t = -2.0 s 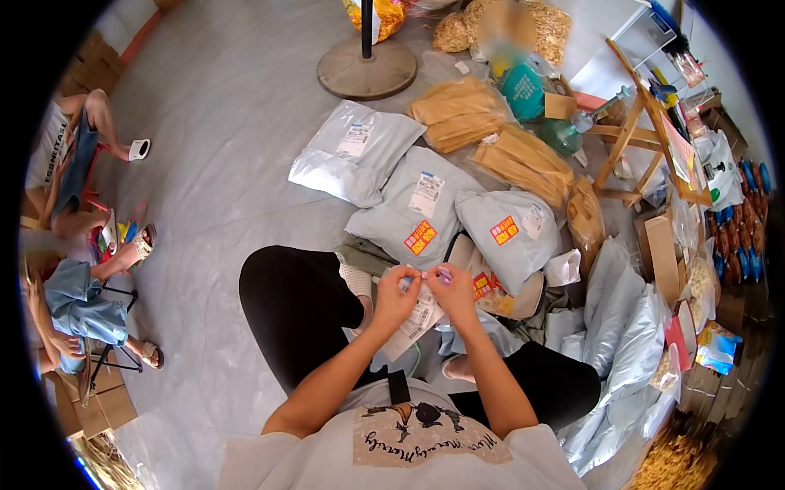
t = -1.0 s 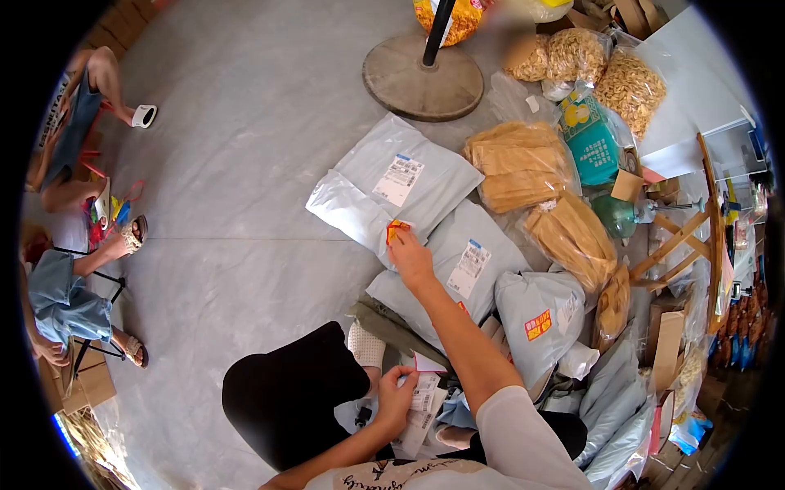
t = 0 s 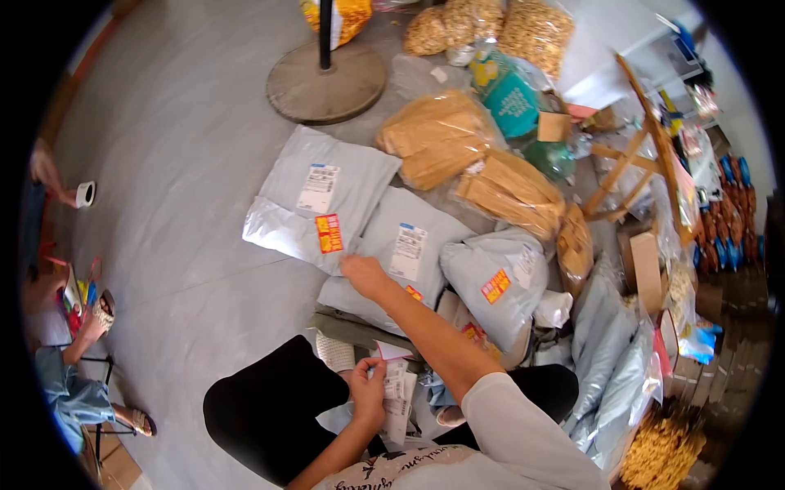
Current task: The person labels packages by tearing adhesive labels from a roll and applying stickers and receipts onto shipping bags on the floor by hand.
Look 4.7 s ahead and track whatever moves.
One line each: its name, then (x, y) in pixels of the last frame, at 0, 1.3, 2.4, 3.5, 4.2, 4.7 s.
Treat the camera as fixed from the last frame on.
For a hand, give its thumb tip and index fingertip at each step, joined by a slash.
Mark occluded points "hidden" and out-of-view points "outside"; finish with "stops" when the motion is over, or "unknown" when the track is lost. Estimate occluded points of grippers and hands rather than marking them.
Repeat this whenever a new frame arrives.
grey shipping bag: (316, 198) (316, 198) (313, 182) (300, 180) hidden hidden
grey shipping bag: (402, 255) (402, 255) (402, 255) (402, 255) (383, 239) (416, 264)
grey shipping bag: (498, 279) (498, 274) (410, 242) (384, 161) (337, 145) (337, 145)
strip of white shipping labels: (396, 398) (390, 334) (287, 248) (282, 241) (257, 226) (362, 256)
red and yellow sticker: (329, 233) (329, 233) (319, 208) (304, 189) hidden hidden
white sticker backing paper: (392, 352) (511, 330) (444, 324) (422, 253) (547, 308) (597, 331)
left hand: (384, 361)/(384, 363) (377, 300)/(359, 307) (285, 199)/(284, 217) (289, 211)/(287, 202) (267, 191)/(266, 169) (393, 224)/(407, 206)
right hand: (354, 273)/(347, 264) (510, 302)/(508, 306) (436, 299)/(439, 299) (417, 201)/(421, 207) (380, 283)/(385, 284) (598, 334)/(598, 327)

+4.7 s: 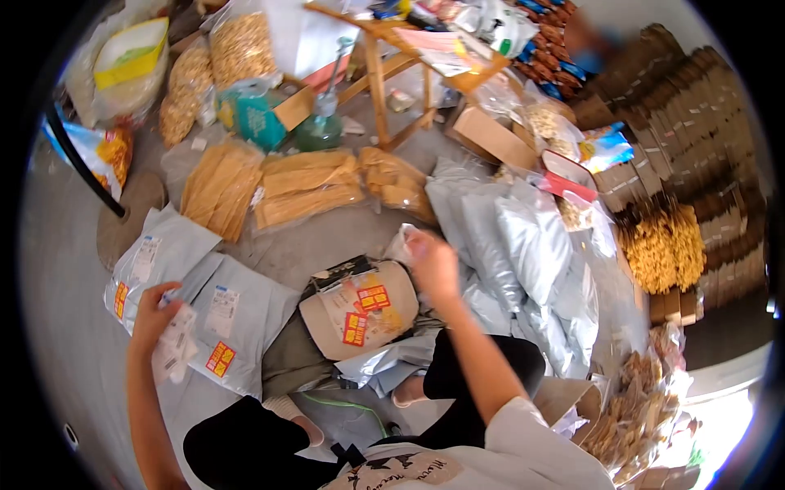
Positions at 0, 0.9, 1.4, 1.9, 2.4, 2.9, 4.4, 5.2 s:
strip of white shipping labels: (175, 343) (453, 376) (435, 376) (444, 371) (453, 380) (467, 385) (446, 303) (450, 313)
white sticker backing paper: (415, 243) (450, 321) (469, 366) (477, 357) (493, 346) (495, 361) hidden hidden
white shipping label: hidden hidden hidden (425, 335) (442, 369) (452, 371) (549, 236) (553, 239)
left hand: (176, 309)/(176, 289) (448, 336)/(447, 335) (413, 332)/(414, 333) (438, 364)/(420, 348) (457, 361)/(454, 350) (472, 359)/(474, 356) (447, 290)/(447, 283) (447, 282)/(453, 289)
right hand: (416, 245)/(415, 238) (524, 307)/(531, 296) (450, 379)/(458, 354) (460, 360)/(461, 352) (476, 343)/(475, 344) (488, 359)/(490, 350) (553, 262)/(553, 257) (561, 270)/(566, 252)

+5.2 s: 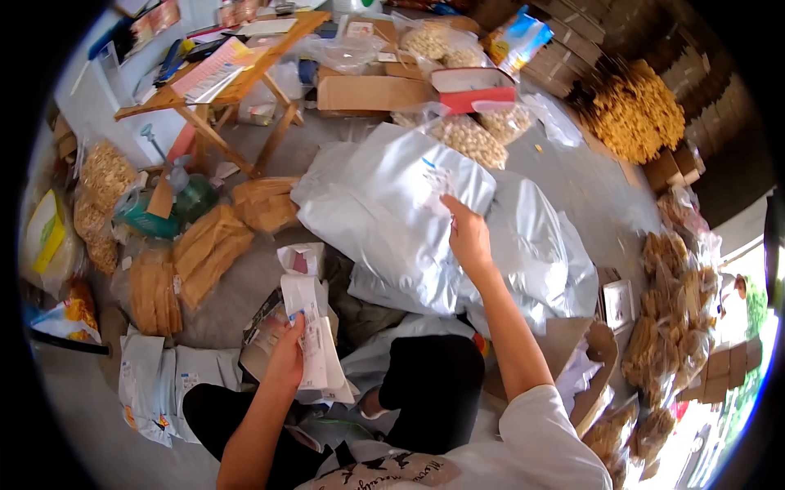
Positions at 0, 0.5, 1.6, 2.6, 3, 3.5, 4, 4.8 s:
strip of white shipping labels: (316, 343) (415, 389) (390, 400) (368, 429) (353, 405) (344, 392) (361, 379) (408, 297)
white shipping label: hidden (415, 345) (404, 353) (440, 384) (609, 208) (543, 220) (543, 220) (541, 227)
left hand: (295, 314)/(312, 315) (401, 353)/(414, 358) (394, 406)/(396, 396) (367, 426)/(367, 417) (352, 409)/(357, 391) (345, 391)/(348, 376) (359, 367)/(360, 358) (408, 258)/(399, 266)
right hand: (453, 224)/(447, 199) (599, 355)/(616, 350) (448, 346)/(458, 326) (464, 370)/(449, 374) (601, 215)/(595, 210) (538, 222)/(535, 207) (515, 210)/(519, 197) (544, 270)/(544, 273)

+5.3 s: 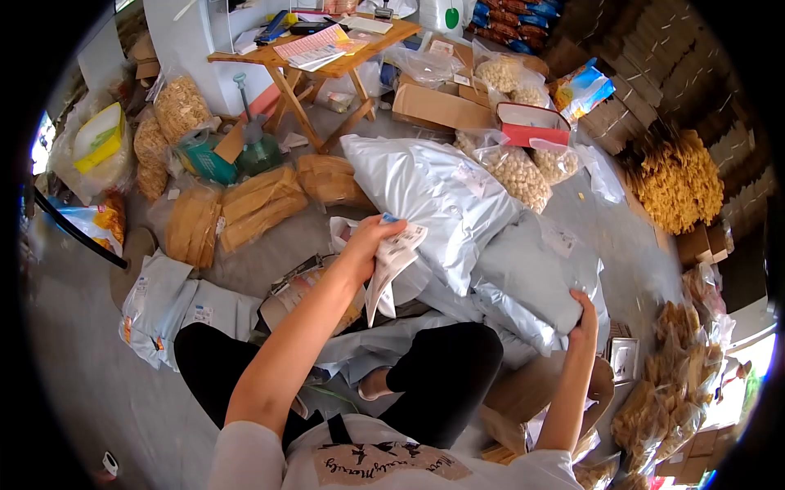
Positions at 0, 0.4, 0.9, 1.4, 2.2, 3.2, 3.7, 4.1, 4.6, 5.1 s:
large grey shipping bag: (435, 202) (296, 194) (140, 260) (150, 297) stops
grey shipping bag: (540, 269) (473, 273) (221, 299) (211, 327) hidden (221, 307) stops
strip of white shipping labels: (390, 263) (233, 292) (108, 273) (138, 382) (90, 411) (344, 374) (342, 397) (352, 389) (380, 335) (362, 308)
white shipping label: (472, 181) (341, 212) (211, 255) (146, 283) stops
white shipping label: (558, 239) (476, 228) (208, 254) (205, 321) hidden (207, 317) stops
white shipping label: hidden hidden hidden hidden hidden (350, 329) (344, 386) (358, 374) (415, 298) (498, 157)
left hand: (405, 223)/(407, 224) (205, 211)/(224, 216) (90, 248)/(97, 246) (128, 366)/(131, 370) (72, 388)/(80, 385) (339, 365)/(343, 355) (339, 358)/(346, 357) (355, 357)/(360, 352) (383, 323)/(392, 313) (353, 291)/(365, 291)
right hand: (574, 291)/(571, 285) (527, 305)/(512, 284) (224, 282)/(228, 271) (218, 367)/(221, 359) (226, 367)/(231, 363) (358, 320)/(359, 327) (349, 370)/(350, 356) (370, 358)/(370, 347) (440, 281)/(434, 285) (518, 158)/(517, 156)

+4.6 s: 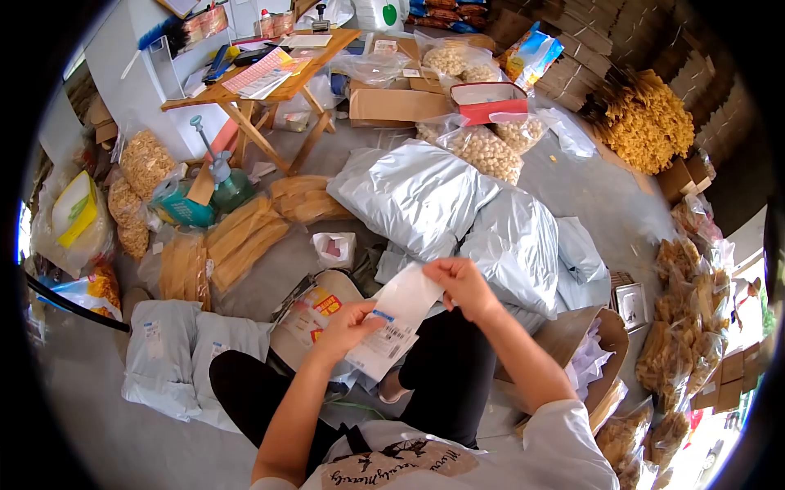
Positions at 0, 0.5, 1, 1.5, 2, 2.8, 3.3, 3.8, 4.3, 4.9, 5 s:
strip of white shipping labels: (384, 337) (360, 305) (389, 292) (420, 239) (470, 252) (458, 292) (454, 297) (435, 308) (416, 320) stops
white shipping label: (408, 294) (459, 141) (423, 171) (428, 179) stops
white shipping label: hidden hidden (387, 288) (419, 232) (482, 219) (454, 289) (452, 294) (511, 242) (538, 221) (534, 215) (522, 221)
left hand: (384, 325)/(391, 313) (349, 301)/(360, 298) (376, 279)/(387, 281) (408, 222)/(421, 233) (462, 275)/(459, 254) (442, 283)/(445, 281) (444, 286)/(448, 285) (407, 324)/(411, 317) (400, 328)/(404, 322) (410, 329)/(414, 325) (402, 319)/(406, 319)
right hand: (428, 272)/(424, 278) (478, 137)/(477, 135) (422, 173)/(425, 159) (454, 214)/(455, 214) (490, 231)/(487, 239) (458, 276)/(460, 264) (458, 282)/(457, 271) (540, 234)/(531, 235) (527, 244)/(527, 234) (514, 223)/(525, 209) (508, 231)/(518, 218)

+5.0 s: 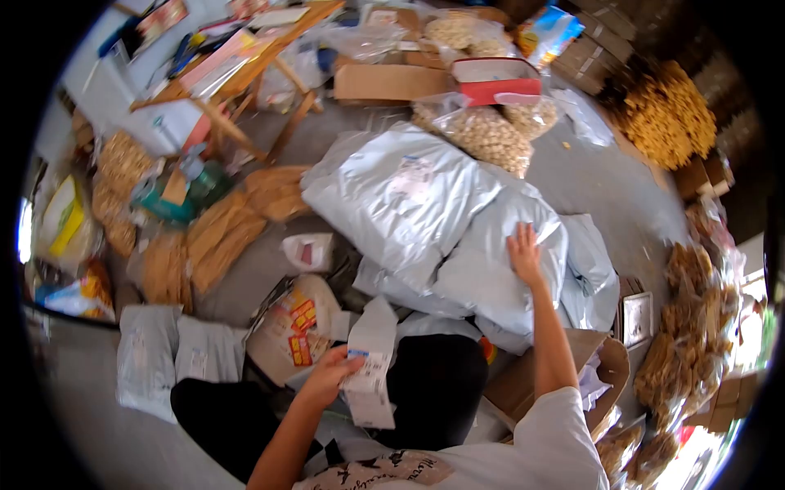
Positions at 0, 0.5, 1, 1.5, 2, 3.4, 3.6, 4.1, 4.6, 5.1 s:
strip of white shipping labels: (369, 367) (353, 397) (319, 402) (313, 392) (317, 423) stops
white shipping label: (525, 233) (522, 250) (522, 250) (522, 250) (522, 250) (522, 250) (522, 250) (522, 250) (522, 250) hidden
red and yellow sticker: hidden (282, 330) (298, 313) (297, 344) (275, 324) (281, 363) (295, 365) (411, 259) (393, 224) (385, 228)
white sticker backing paper: hidden hidden hidden hidden hidden hidden hidden (291, 323) (323, 356) (318, 361)
left hand: (363, 359)/(370, 356) (352, 385)/(355, 379) (305, 384)/(310, 376) (289, 379)/(290, 368) (261, 353)/(266, 350) (284, 359)/(290, 355) (293, 365)/(297, 360) (280, 342)/(284, 339) (308, 361)/(311, 362) (306, 367)/(302, 375)
right hand: (507, 241)/(521, 225) (326, 327)/(320, 317) (297, 343)/(295, 330) (304, 335)/(308, 330) (279, 329)/(281, 321) (289, 370)/(288, 363) (298, 369)/(298, 364) (433, 247)/(428, 246) (405, 252)/(398, 234) (368, 267)/(369, 221)

